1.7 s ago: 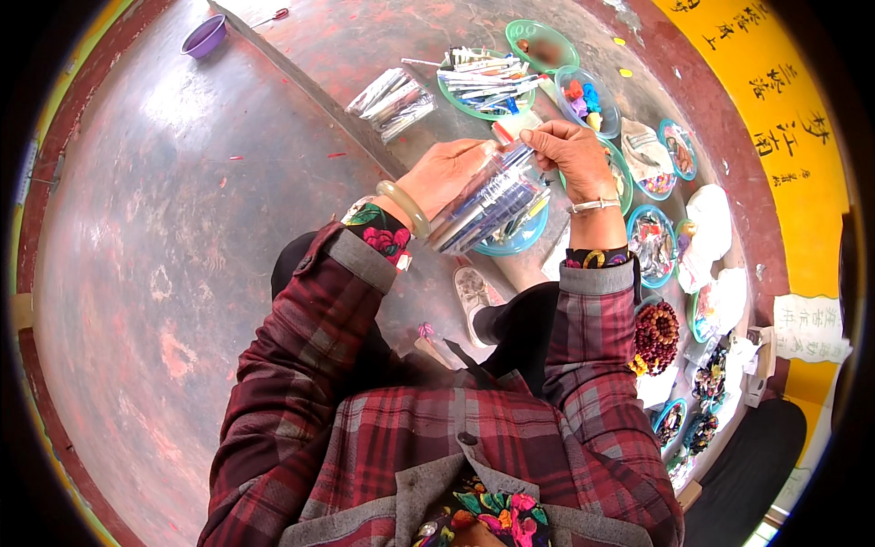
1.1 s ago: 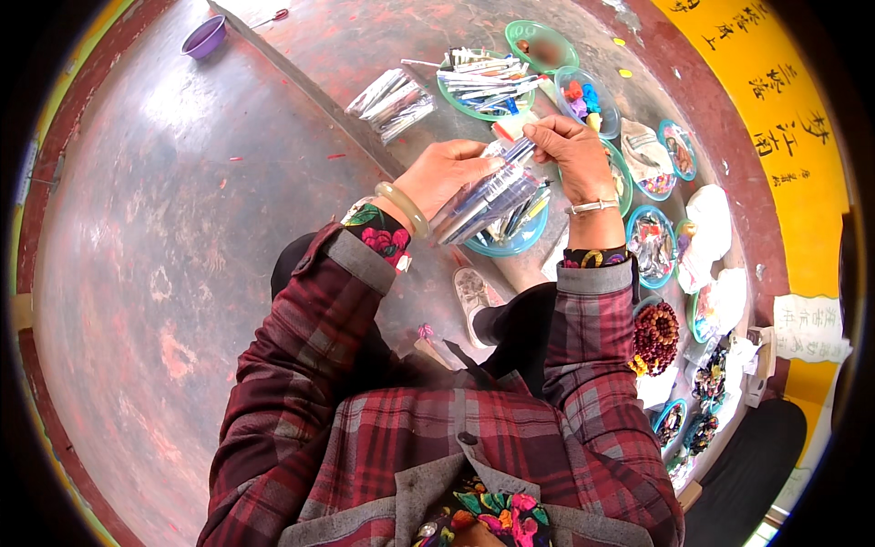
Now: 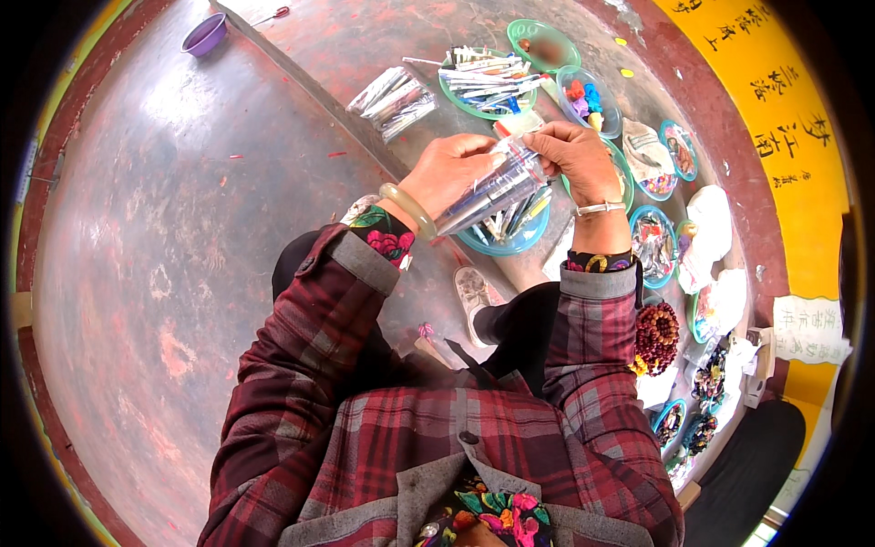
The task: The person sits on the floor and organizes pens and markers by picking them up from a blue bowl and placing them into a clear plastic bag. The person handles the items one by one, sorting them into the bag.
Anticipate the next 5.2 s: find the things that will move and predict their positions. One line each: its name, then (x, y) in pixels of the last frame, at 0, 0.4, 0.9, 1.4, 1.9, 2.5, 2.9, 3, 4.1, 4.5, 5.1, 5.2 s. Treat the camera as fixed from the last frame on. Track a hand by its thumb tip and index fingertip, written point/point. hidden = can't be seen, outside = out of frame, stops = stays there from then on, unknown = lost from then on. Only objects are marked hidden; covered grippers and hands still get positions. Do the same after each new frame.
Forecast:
clear zip bag of pens: (489, 189) (485, 183) (486, 179) (477, 167) (480, 142) (489, 129) (491, 127) (487, 126) (452, 103) (476, 119) (476, 171) (478, 185)
white pen: hidden hidden hidden hidden hidden hidden hidden hidden hidden (531, 176) (631, 153) (632, 152)
left hand: (497, 160)/(502, 155) (492, 151)/(499, 147) (488, 139)/(498, 136) (471, 128)/(481, 120) (442, 94)/(460, 87) (480, 140)/(482, 105) (485, 143)/(479, 115) (483, 142)/(476, 113) (451, 138)/(451, 89) (465, 148)/(469, 107) (477, 173)/(490, 141) (479, 189)/(494, 157)
right hand: (528, 134)/(531, 142) (526, 139)/(521, 138) (524, 133)/(518, 129) (507, 131)/(501, 119) (527, 131)/(517, 99) (493, 157)/(489, 124) (494, 155)/(487, 123) (492, 154)/(486, 122) (499, 214)/(505, 213) (546, 166)/(549, 168) (693, 145)/(676, 127) (699, 147)/(682, 124)

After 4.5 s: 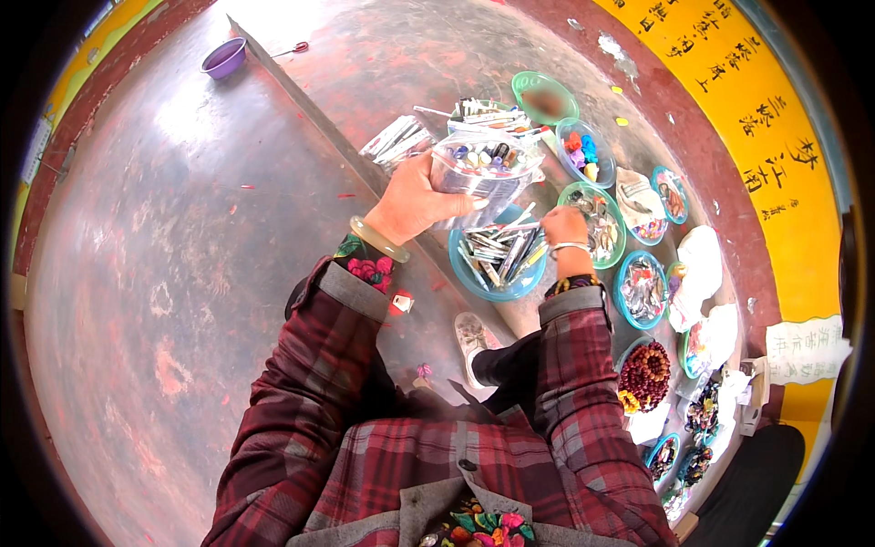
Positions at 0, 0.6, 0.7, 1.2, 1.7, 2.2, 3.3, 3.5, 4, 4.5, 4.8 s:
clear zip bag of pens: (484, 176) (482, 223) (484, 236) (483, 249) (482, 249) (481, 248) (482, 226) (480, 227) (477, 234) stops
white pen: (528, 226) (619, 203) (620, 203) (587, 206) (580, 200) (542, 212) hidden hidden hidden hidden hidden
left hand: (474, 203)/(479, 165) (484, 225)/(495, 196) (485, 240)/(498, 211) (488, 254)/(501, 224) (490, 251)/(503, 227) (497, 243)/(505, 226) (488, 212)/(496, 196) (487, 211)/(495, 195) (490, 221)/(500, 206) (488, 216)/(497, 202) (484, 208)/(492, 198)
right hand: (542, 217)/(544, 218) (675, 192)/(660, 177) (681, 194)/(665, 174) (637, 175)/(618, 159) (628, 173)/(611, 156) (577, 175)/(568, 172) (530, 184)/(522, 181) (523, 189)/(517, 181) (526, 186)/(522, 179) (514, 191)/(515, 189) (512, 199)/(516, 184)

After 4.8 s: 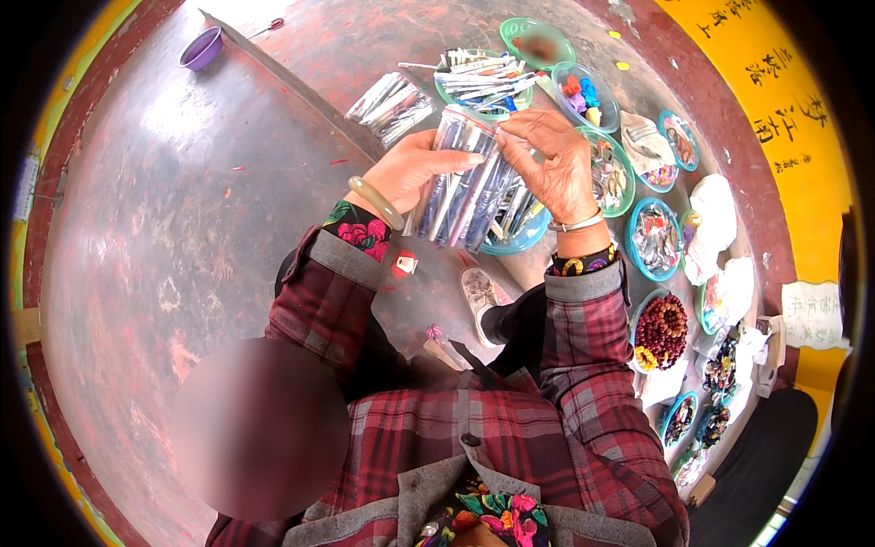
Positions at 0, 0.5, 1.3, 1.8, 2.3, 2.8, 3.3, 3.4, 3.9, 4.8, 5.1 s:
clear zip bag of pens: (463, 179) (463, 178) (468, 172) (481, 164) (439, 117) (432, 95) (448, 120) (449, 129) (488, 182) stops
pale mint-white pen: hidden hidden hidden hidden hidden hidden (515, 170) (520, 164) (614, 122) (573, 126) (568, 126)
left hand: (473, 156)/(483, 144) (473, 159)/(483, 142) (477, 169)/(488, 140) (489, 180)/(499, 134) (449, 140)/(450, 98) (441, 137)/(427, 91) (455, 137)/(456, 97) (461, 145)/(466, 106) (495, 194)/(506, 163) stops
right hand: (504, 143)/(507, 127) (503, 138)/(505, 125) (519, 144)/(524, 142) (543, 122)/(545, 131) (499, 162)/(498, 164) (475, 220)/(477, 219) (508, 182)/(508, 182) (533, 150)/(528, 149) (637, 116)/(654, 95) (617, 112)/(618, 94) (607, 112)/(612, 91)

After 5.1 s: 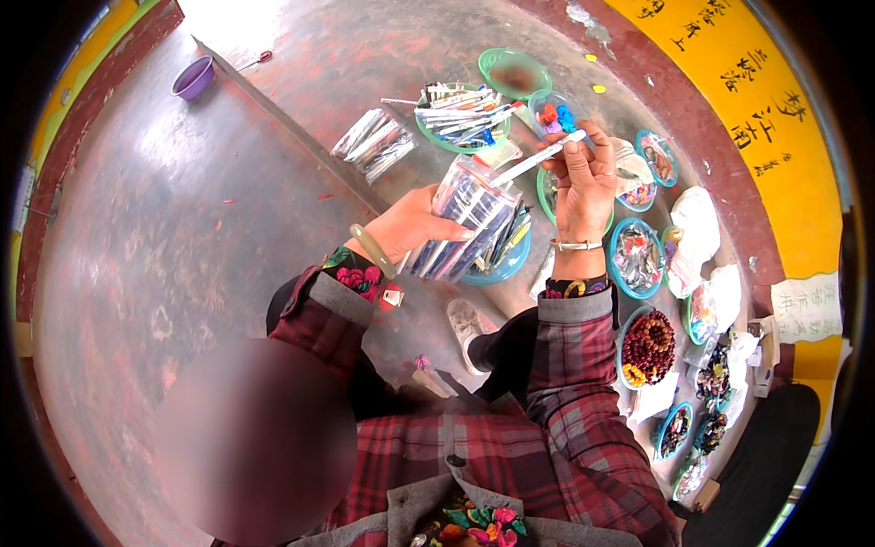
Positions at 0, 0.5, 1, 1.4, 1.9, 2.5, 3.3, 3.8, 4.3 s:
clear zip bag of pens: (462, 220) (459, 222) (460, 222) (459, 219) (456, 224) (454, 220) (423, 168) (382, 148) (367, 149)
pale mint-white pen: (537, 159) (535, 159) (490, 190) hidden hidden hidden hidden hidden hidden
left hand: (469, 234)/(479, 204) (470, 234)/(481, 205) (471, 222)/(483, 202) (466, 211)/(479, 192) (471, 221)/(481, 202) (469, 220)/(477, 200) (423, 165)/(431, 141) (378, 143)/(378, 116) (368, 136)/(367, 119)
right hand: (574, 142)/(578, 120) (570, 141)/(570, 122) (523, 153)/(519, 143) (498, 163)/(488, 165) (486, 180)/(479, 185) (491, 175)/(489, 180) (510, 173)/(509, 176) (498, 191)/(506, 178) (531, 162)/(529, 156)

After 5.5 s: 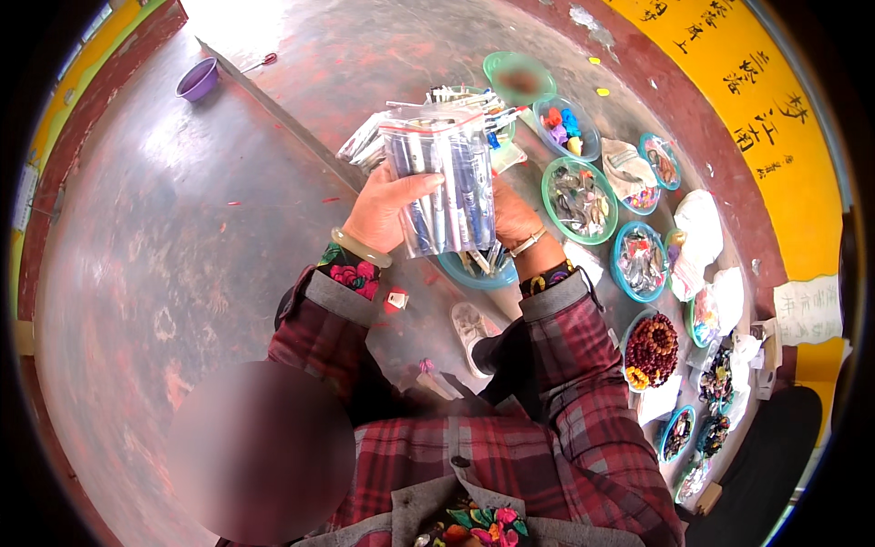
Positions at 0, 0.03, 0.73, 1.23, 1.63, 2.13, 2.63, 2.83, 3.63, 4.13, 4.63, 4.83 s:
clear zip bag of pens: (442, 183) (444, 184) (459, 220) (466, 228) (465, 227) (467, 225) (462, 220) (462, 219) (446, 176) (457, 159) (448, 167) (442, 173)
cream white pen: hidden hidden (578, 152) (545, 155) (523, 165) (489, 190) hidden hidden hidden hidden hidden hidden
left hand: (434, 180)/(446, 150) (436, 181)/(448, 151) (473, 214)/(479, 195) (480, 217)/(486, 206) (478, 209)/(484, 202) (471, 195)/(482, 199) (462, 188)/(478, 188) (463, 188)/(479, 189) (428, 157)/(446, 147) (454, 203)/(441, 143) (446, 184)/(440, 151) (444, 175)/(435, 142)
right hand: (453, 200)/(442, 185) (453, 198)/(443, 181) (601, 136)/(586, 122) (564, 136)/(565, 118) (542, 141)/(553, 117) (511, 157)/(511, 138) (516, 147)/(486, 160) (512, 152)/(481, 165) (454, 216)/(444, 180) (456, 209)/(453, 175) (453, 202)/(454, 168) (450, 202)/(448, 173)

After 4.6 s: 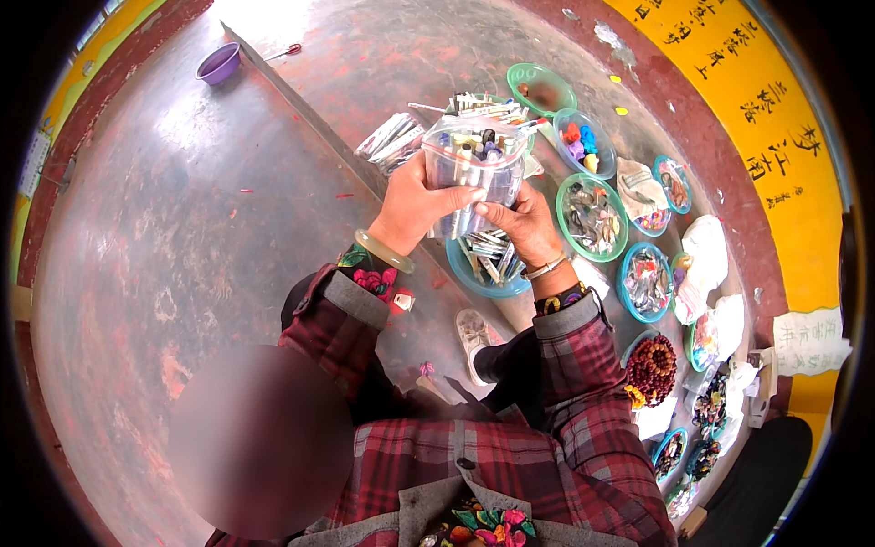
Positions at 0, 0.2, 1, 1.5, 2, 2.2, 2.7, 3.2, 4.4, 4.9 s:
clear zip bag of pens: (474, 175) (468, 180) (471, 193) (451, 168) (439, 161) (446, 165) (450, 168) (449, 170) (462, 217) (457, 213)
black pen: hidden hidden hidden hidden hidden hidden (527, 243) (566, 183) (555, 143) (579, 140)
left hand: (472, 191)/(468, 158) (471, 182)/(464, 149) (476, 189)/(476, 158) (458, 172)/(456, 145) (449, 164)/(444, 135) (453, 168)/(448, 140) (460, 169)/(458, 144) (462, 175)/(458, 146) (469, 208)/(480, 190) (468, 204)/(478, 185)
right hand: (476, 210)/(479, 176) (473, 209)/(473, 180) (493, 184)/(482, 181) (517, 181)/(510, 177) (553, 212)/(558, 213) (535, 215)/(545, 214) (531, 215)/(539, 213) (600, 170)/(594, 166) (572, 159)/(564, 146) (594, 155)/(586, 133)

